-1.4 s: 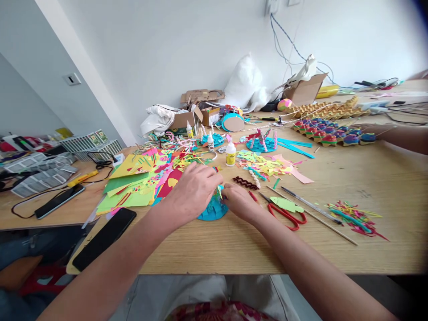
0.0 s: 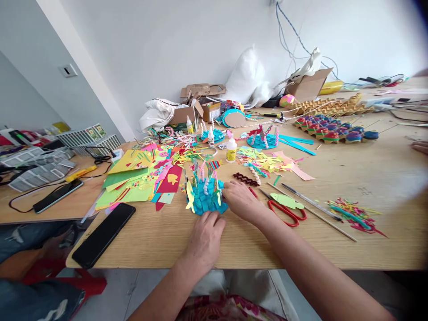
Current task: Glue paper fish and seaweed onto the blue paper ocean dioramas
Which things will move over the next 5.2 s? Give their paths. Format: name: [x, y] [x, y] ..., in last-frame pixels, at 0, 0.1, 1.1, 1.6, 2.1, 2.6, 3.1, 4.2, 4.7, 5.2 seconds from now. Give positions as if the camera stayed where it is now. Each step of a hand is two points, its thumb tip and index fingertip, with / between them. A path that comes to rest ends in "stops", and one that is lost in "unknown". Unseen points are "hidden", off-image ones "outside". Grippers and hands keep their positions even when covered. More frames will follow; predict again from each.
right hand: [222, 197]/[226, 201] [223, 198]/[225, 201] [222, 177]/[220, 175] [211, 176]/[211, 173] [216, 183]/[215, 181] [216, 180]/[214, 180] [216, 180]/[216, 181] [216, 184]/[218, 179] [215, 180]/[212, 177] [215, 180]/[217, 181]

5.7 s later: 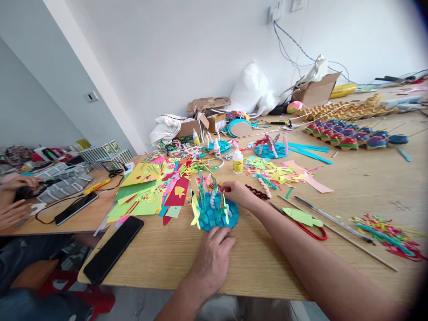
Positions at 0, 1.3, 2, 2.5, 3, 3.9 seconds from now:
glue bottle with yellow label: [237, 161] [237, 161] [237, 161] [237, 161] [237, 160] [313, 181]
left hand: [226, 245]/[239, 241] [189, 240]/[201, 233] [183, 226]/[186, 214] [188, 227]/[188, 209] [187, 223]/[187, 209] [185, 219]/[185, 209]
right hand: [223, 194]/[221, 195] [223, 195]/[221, 194] [250, 207]/[246, 202] [244, 168]/[248, 159] [234, 163]/[237, 159] [306, 184]/[309, 180]

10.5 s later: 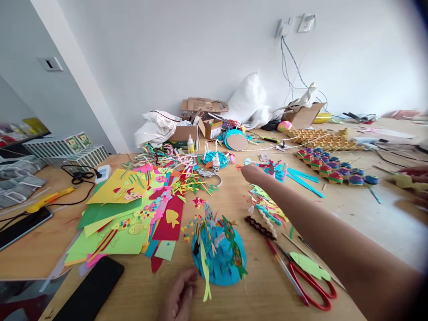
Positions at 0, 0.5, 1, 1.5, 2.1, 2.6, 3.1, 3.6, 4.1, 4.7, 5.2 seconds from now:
left hand: [193, 285]/[197, 274] [191, 288]/[191, 270] [188, 275]/[185, 256] [193, 273]/[188, 253] [199, 275]/[195, 254] [200, 274]/[196, 253] [201, 276]/[197, 256] [196, 273]/[191, 249] [195, 276]/[191, 252] [193, 282]/[190, 262] [193, 288]/[194, 268]
right hand: [241, 179]/[242, 175] [262, 198]/[262, 194] [264, 202]/[261, 202] [232, 235]/[230, 227] [230, 231]/[227, 232] [230, 230]/[226, 230] [235, 228]/[232, 225] [250, 237]/[245, 235] [232, 222]/[230, 224] [234, 209]/[229, 210] [212, 202]/[209, 204]

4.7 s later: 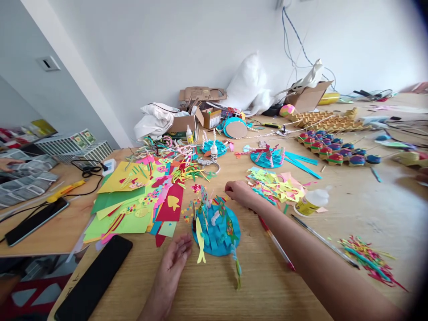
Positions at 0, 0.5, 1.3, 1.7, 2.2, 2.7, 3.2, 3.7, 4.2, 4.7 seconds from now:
green patterned paper fish on a curled stem: [238, 272] [238, 272] [238, 271] [238, 259] [244, 229] [236, 222] [237, 224] stops
left hand: [190, 250]/[188, 236] [191, 255]/[192, 241] [230, 310]/[257, 304] [239, 288]/[247, 290] [245, 289]/[264, 279] [229, 278]/[242, 272] [232, 272]/[246, 260] [234, 262]/[241, 259] [234, 257]/[241, 249] [232, 255]/[239, 247]
right hand: [229, 192]/[226, 193] [209, 186]/[206, 189] [247, 245]/[238, 244] [241, 248]/[232, 245] [240, 230]/[241, 237] [236, 229]/[236, 232] [233, 228]/[234, 232] [233, 229]/[232, 232] stops

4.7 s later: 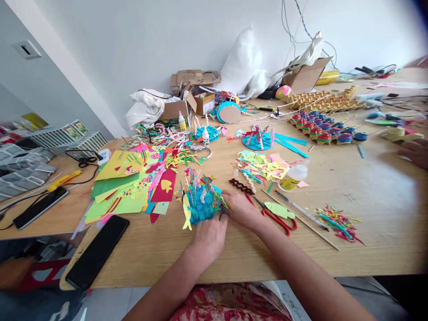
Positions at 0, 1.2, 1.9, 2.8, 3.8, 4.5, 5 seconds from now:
left hand: [217, 226]/[225, 220] [215, 235]/[225, 230] [215, 224]/[224, 221] [219, 233]/[228, 229] [218, 227]/[226, 219] [215, 228]/[228, 219] [217, 241]/[232, 233]

